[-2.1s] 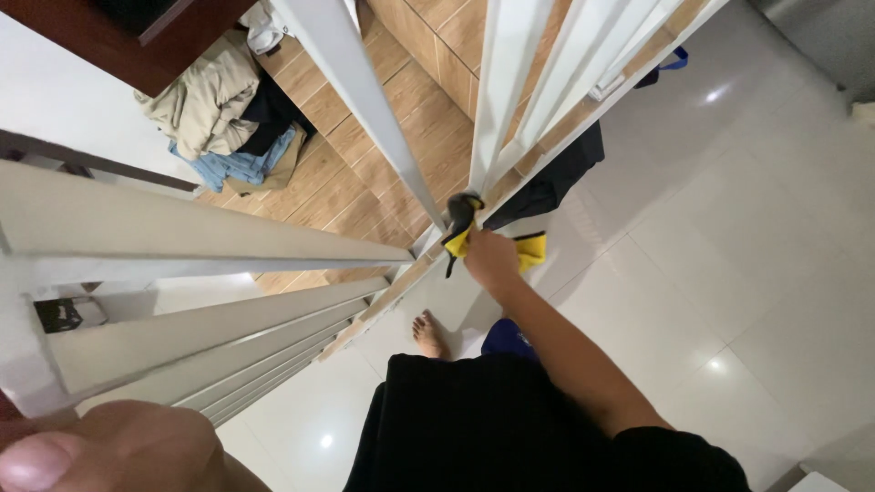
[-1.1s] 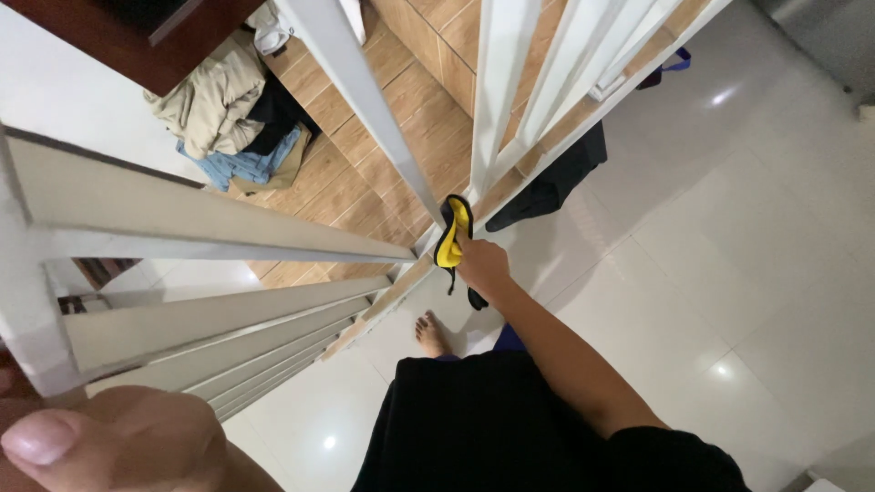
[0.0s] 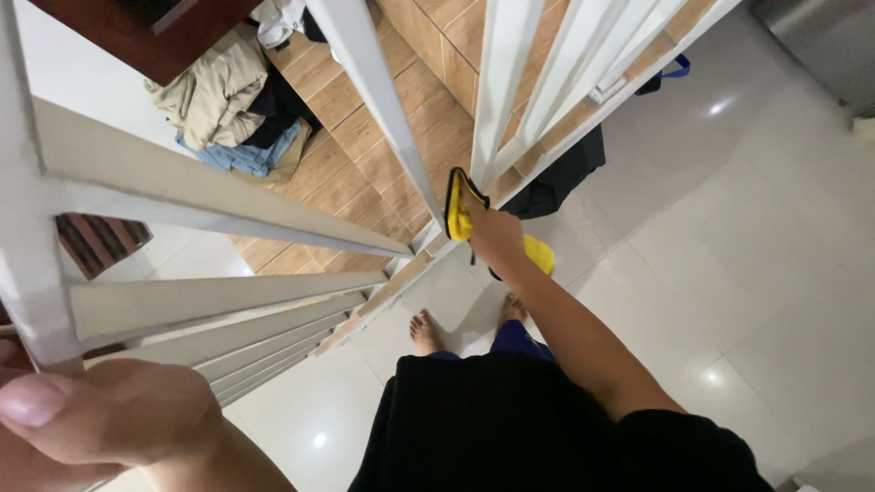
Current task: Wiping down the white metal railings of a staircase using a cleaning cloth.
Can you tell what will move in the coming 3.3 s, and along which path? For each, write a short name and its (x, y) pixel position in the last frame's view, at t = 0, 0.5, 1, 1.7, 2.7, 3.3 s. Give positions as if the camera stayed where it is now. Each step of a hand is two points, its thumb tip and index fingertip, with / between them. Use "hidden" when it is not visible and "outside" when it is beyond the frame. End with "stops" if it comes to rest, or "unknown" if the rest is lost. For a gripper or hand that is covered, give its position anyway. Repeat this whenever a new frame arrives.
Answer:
gray and yellow cleaning cloth: (462, 216) (539, 279) (557, 281) (538, 319) (428, 333) (411, 393)
left hand: (12, 392)/(60, 321) (308, 407)/(275, 389) (506, 293)/(521, 277) (486, 302)/(492, 297) (359, 386)/(350, 365) (392, 374)/(385, 361)
right hand: (477, 234)/(469, 193) (543, 268)/(526, 278) (611, 255)/(538, 268) (574, 294)/(528, 298) (453, 356)/(431, 323) (428, 388)/(415, 362)

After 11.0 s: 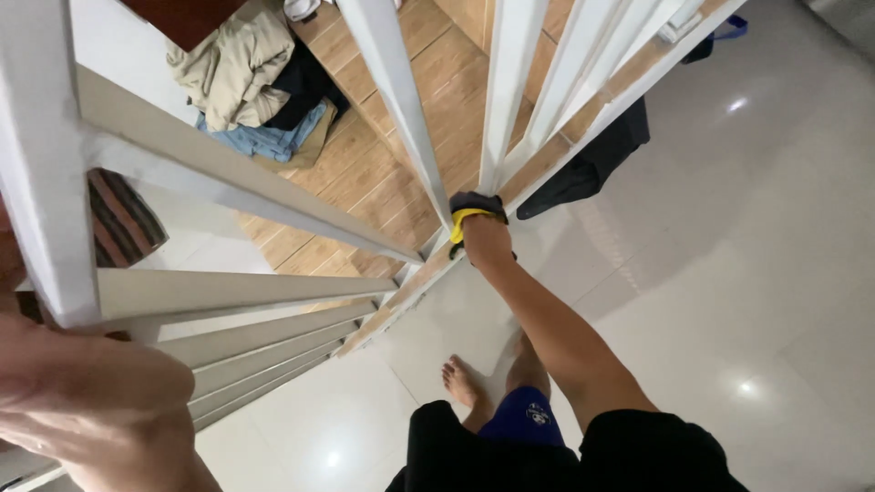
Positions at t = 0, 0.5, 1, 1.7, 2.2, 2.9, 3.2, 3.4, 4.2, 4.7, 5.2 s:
gray and yellow cleaning cloth: (474, 215) (477, 217) (465, 248) (534, 409) outside outside outside outside outside outside outside
right hand: (471, 237)/(471, 236) (483, 233)/(484, 233) (449, 264)/(450, 250) (538, 414)/(494, 401) outside outside outside outside outside outside outside

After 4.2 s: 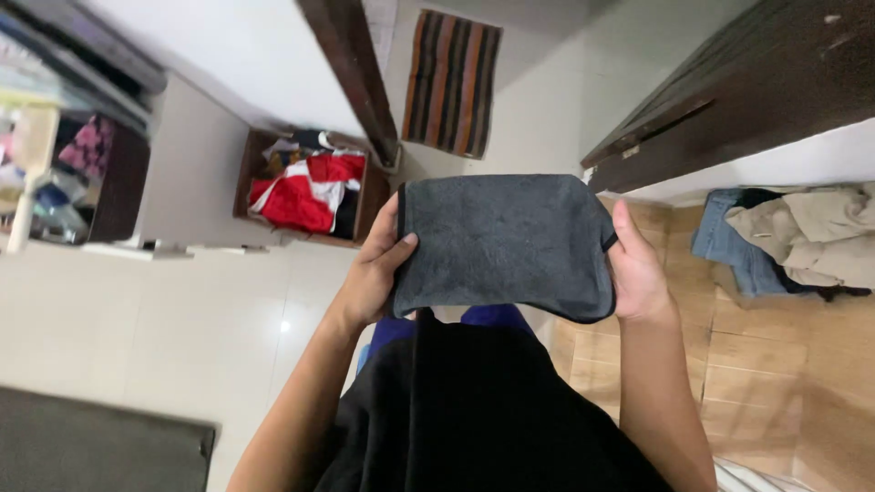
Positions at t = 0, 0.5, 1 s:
gray and yellow cleaning cloth: (502, 243) outside outside
left hand: (415, 238)/(413, 188) outside outside
right hand: (621, 203)/(563, 205) outside outside

